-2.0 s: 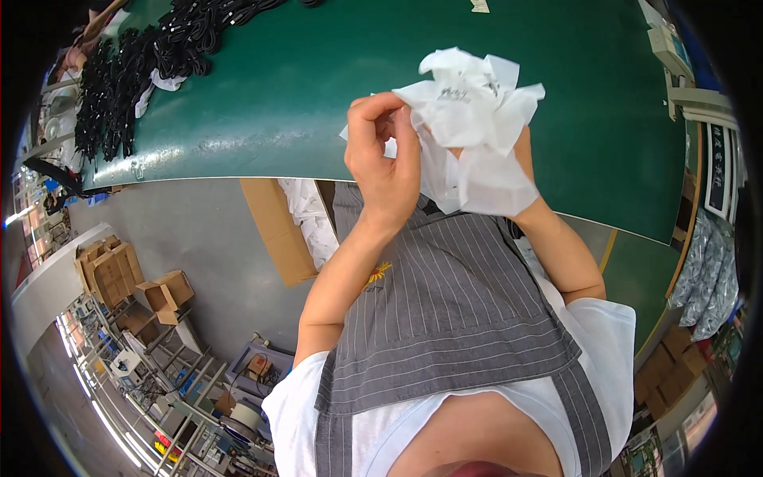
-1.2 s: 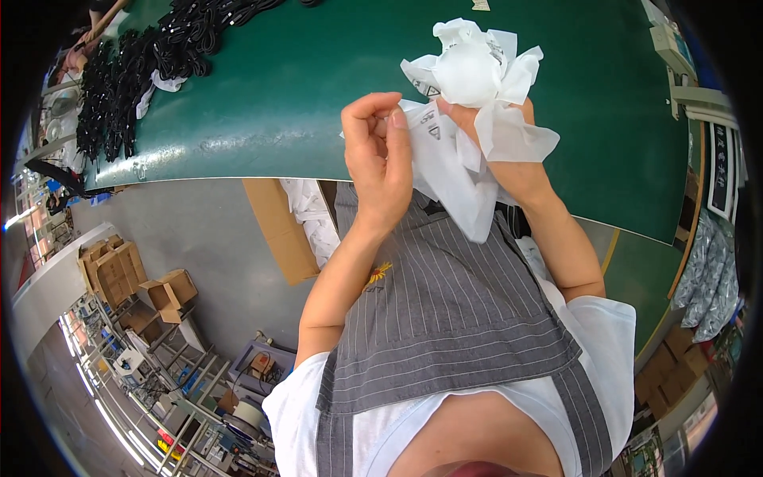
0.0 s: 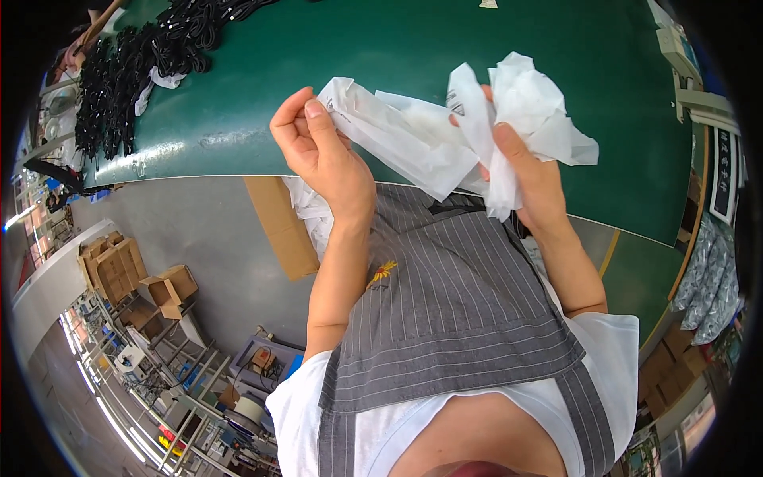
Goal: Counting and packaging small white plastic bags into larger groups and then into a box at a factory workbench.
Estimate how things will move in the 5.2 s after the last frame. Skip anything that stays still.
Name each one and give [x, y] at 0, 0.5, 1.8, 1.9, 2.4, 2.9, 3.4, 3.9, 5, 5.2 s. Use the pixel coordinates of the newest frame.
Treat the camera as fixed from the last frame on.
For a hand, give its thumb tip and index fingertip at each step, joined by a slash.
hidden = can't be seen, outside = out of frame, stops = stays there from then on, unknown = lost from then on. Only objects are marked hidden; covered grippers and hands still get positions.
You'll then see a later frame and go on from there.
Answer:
bunch of crumpled white plastic bags: [522, 119] [515, 107] [485, 124] [475, 127] [529, 133] [526, 135] [518, 127] [514, 131] [505, 114] [501, 84]
small white plastic bag: [396, 137] [399, 138] [389, 141] [388, 142] [423, 147] [422, 154] [416, 171] [415, 150] [400, 141] [400, 141]
left hand: [311, 102]/[309, 92] [309, 109]/[308, 99] [315, 116]/[312, 104] [316, 117]/[313, 103] [342, 91]/[361, 86] [387, 118]/[391, 133] [323, 103]/[340, 93] [371, 111]/[359, 87] [493, 93]/[517, 74] [442, 0]/outside
right hand: [496, 128]/[483, 106] [481, 129]/[476, 124] [458, 149]/[446, 134] [454, 145]/[444, 129] [514, 159]/[515, 112] [516, 165]/[523, 124] [492, 153]/[490, 131] [495, 146]/[490, 131] [468, 135]/[460, 93] [484, 111]/[477, 91]

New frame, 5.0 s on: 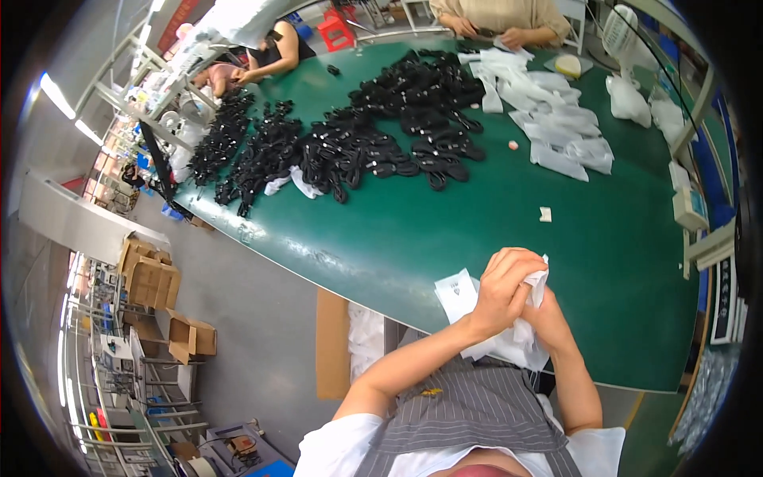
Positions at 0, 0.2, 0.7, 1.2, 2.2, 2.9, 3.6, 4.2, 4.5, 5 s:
bunch of crumpled white plastic bags: [533, 292] [532, 273] [544, 262] [528, 274] [526, 296] [517, 305] [529, 272] [528, 299] [527, 294] [514, 302]
small white plastic bag: hidden [519, 247] [520, 278] [493, 304] [476, 306] [478, 303] [497, 314] [483, 292] [473, 293] [473, 284]
left hand: [526, 279]/[540, 267] [509, 226]/[511, 218] [500, 313]/[504, 313] [490, 321]/[484, 303] [466, 272]/[475, 270] [465, 265]/[483, 270] [490, 278]/[491, 273] [464, 255]/[458, 237] [450, 253]/[445, 239] [447, 258]/[442, 253]
right hand: [509, 305]/[509, 277] [521, 290]/[520, 277] [537, 268]/[520, 259] [503, 289]/[508, 265] [498, 311]/[507, 286] [489, 325]/[495, 300] [508, 285]/[514, 263] [505, 312]/[515, 277] [507, 309]/[518, 276] [502, 318]/[514, 292]

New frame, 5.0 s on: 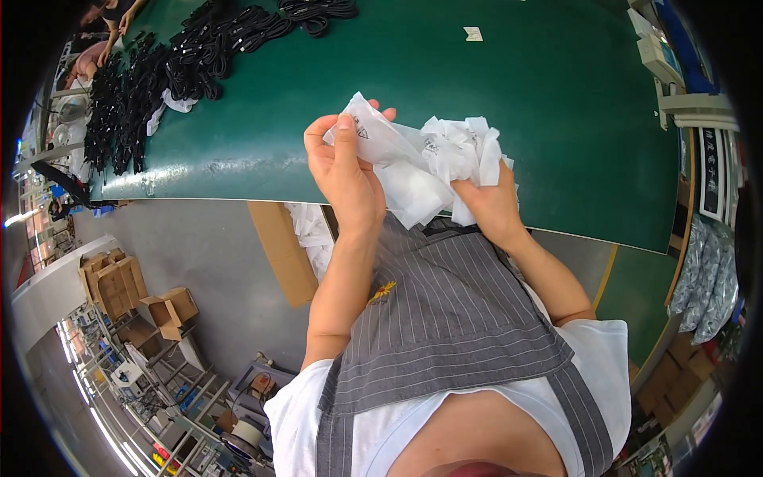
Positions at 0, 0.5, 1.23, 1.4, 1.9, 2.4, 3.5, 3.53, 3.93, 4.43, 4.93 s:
bunch of crumpled white plastic bags: [463, 155] [491, 142] [476, 164] [464, 178] [461, 168] [491, 133] [488, 123] [490, 122] [466, 125] [514, 167] [487, 157]
small white plastic bag: [391, 143] [396, 147] [397, 169] [400, 170] [394, 168] [412, 183] stops
small white plastic bag: hidden hidden hidden hidden hidden hidden [443, 189] [444, 187] [447, 194] [396, 143] [400, 134]
left hand: [347, 118]/[340, 112] [354, 120]/[346, 106] [352, 128]/[358, 128] [376, 129]/[379, 133] [355, 118]/[354, 116] [422, 175]/[424, 161] [426, 151]/[428, 153] [426, 151]/[430, 154] [416, 132]/[415, 134] [328, 128]/[343, 133] [346, 132]/[362, 136]
right hand: [450, 179]/[458, 142] [464, 165]/[472, 128] [463, 191]/[458, 157] [460, 199]/[456, 170] [449, 192]/[448, 171] [466, 153]/[468, 128] [455, 145]/[455, 118] [455, 146]/[454, 119] [448, 141]/[442, 118] [487, 166]/[472, 154] [451, 163]/[452, 145]

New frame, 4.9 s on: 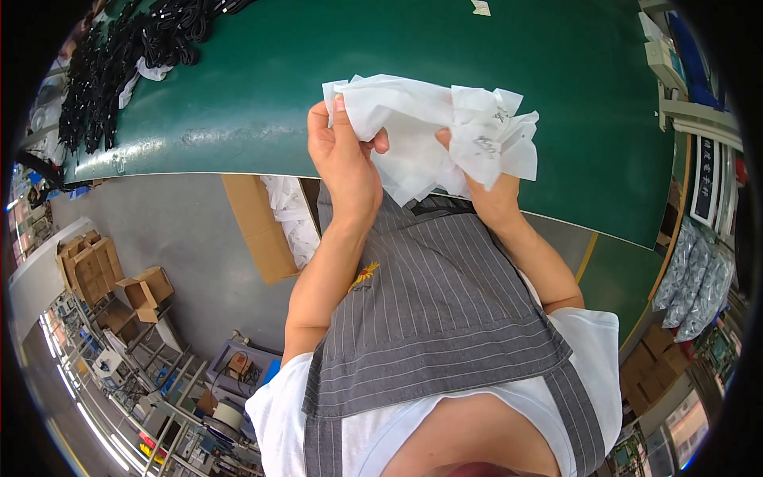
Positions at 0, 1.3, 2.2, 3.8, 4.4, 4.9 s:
bunch of crumpled white plastic bags: [491, 136] [514, 127] [507, 116] [524, 109] [507, 109] [484, 121]
small white plastic bag: [399, 103] [399, 116] [403, 129] [378, 107] stops
small white plastic bag: hidden hidden hidden [444, 170] [424, 161] [423, 156]
left hand: [337, 97]/[354, 102] [321, 97]/[324, 105] [324, 99]/[332, 105] [403, 112]/[416, 110] [405, 116]/[412, 109] [415, 117]/[424, 104]
right hand: [452, 139]/[453, 120] [481, 127]/[476, 120] [477, 123]/[473, 111] [491, 102]/[467, 97] [469, 119]/[459, 104] [442, 133]/[435, 111]

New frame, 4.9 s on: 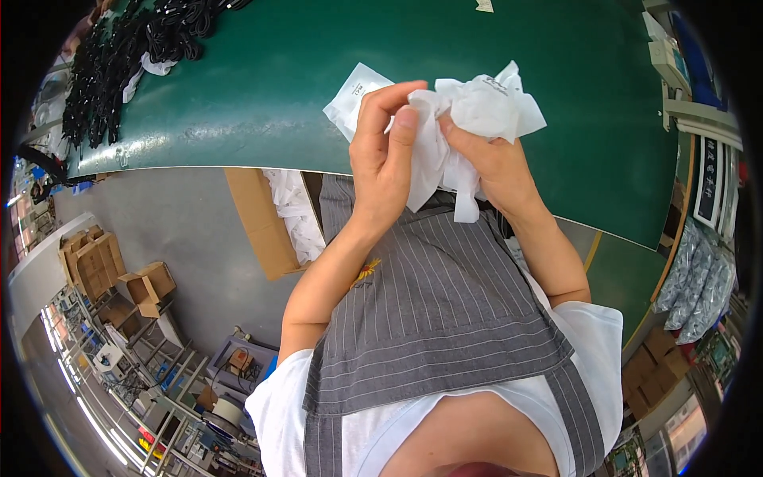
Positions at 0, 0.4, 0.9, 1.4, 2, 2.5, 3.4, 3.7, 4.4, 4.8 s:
bunch of crumpled white plastic bags: [486, 114] [522, 106] [517, 102] [500, 121] [538, 98] [506, 77] [481, 100] [502, 145] [486, 159] [519, 138]
small white plastic bag: [424, 149] [433, 140] [436, 145] [437, 160] [441, 158] [446, 158] [434, 161] [414, 133] [415, 131] [408, 131]
left hand: [416, 109]/[426, 97] [410, 139]/[406, 142] [417, 150]/[402, 150] [423, 108]/[420, 111] [436, 129]/[433, 130] [431, 158]/[424, 153] [410, 96]/[402, 94] [366, 78]/[361, 91] [359, 79]/[353, 90] [415, 132]/[417, 115]
right hand: [444, 126]/[437, 104] [483, 105]/[482, 89] [479, 102]/[475, 83] [477, 124]/[471, 102] [502, 91]/[491, 76] [482, 88]/[470, 68] [446, 132]/[439, 106] [469, 160]/[463, 140] [453, 174]/[452, 146] [492, 147]/[512, 96]

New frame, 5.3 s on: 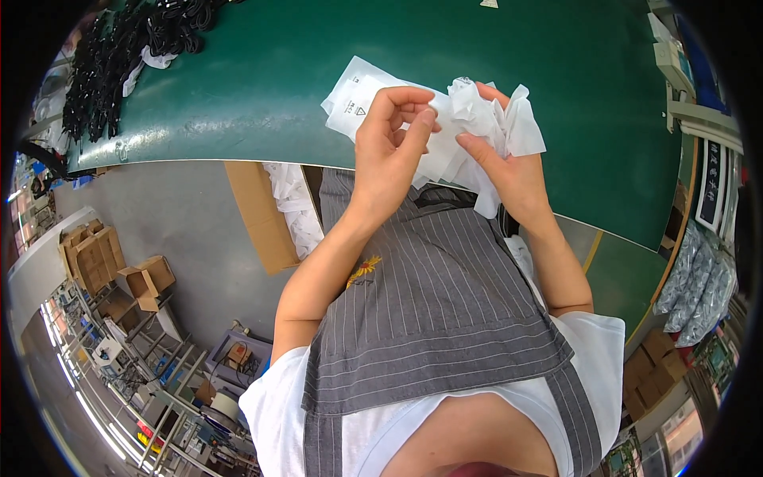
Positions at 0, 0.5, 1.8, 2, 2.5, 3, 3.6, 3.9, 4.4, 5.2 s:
bunch of crumpled white plastic bags: [491, 122] [548, 124] [490, 96] [508, 106] [527, 133] [522, 123] [507, 150] [549, 139] [484, 124] [517, 97]
small white plastic bag: hidden [458, 104] [441, 148] [430, 139] [392, 120] [401, 116] [412, 129] [403, 124] stops
left hand: [429, 113]/[428, 96] [400, 95]/[396, 100] [439, 119]/[428, 114] [397, 99]/[395, 100] [311, 83]/[322, 85] [307, 87]/[320, 91] [346, 82]/[345, 89] [353, 82]/[345, 82] [417, 109]/[413, 92] [425, 127]/[421, 113]
right hand: [458, 139]/[478, 87] [518, 113]/[518, 108] [441, 106]/[445, 89] [465, 116]/[459, 109] [492, 136]/[476, 139] [480, 116]/[475, 114] [461, 154]/[468, 128] [508, 132]/[501, 114] [441, 145]/[433, 128] [467, 106]/[464, 108]

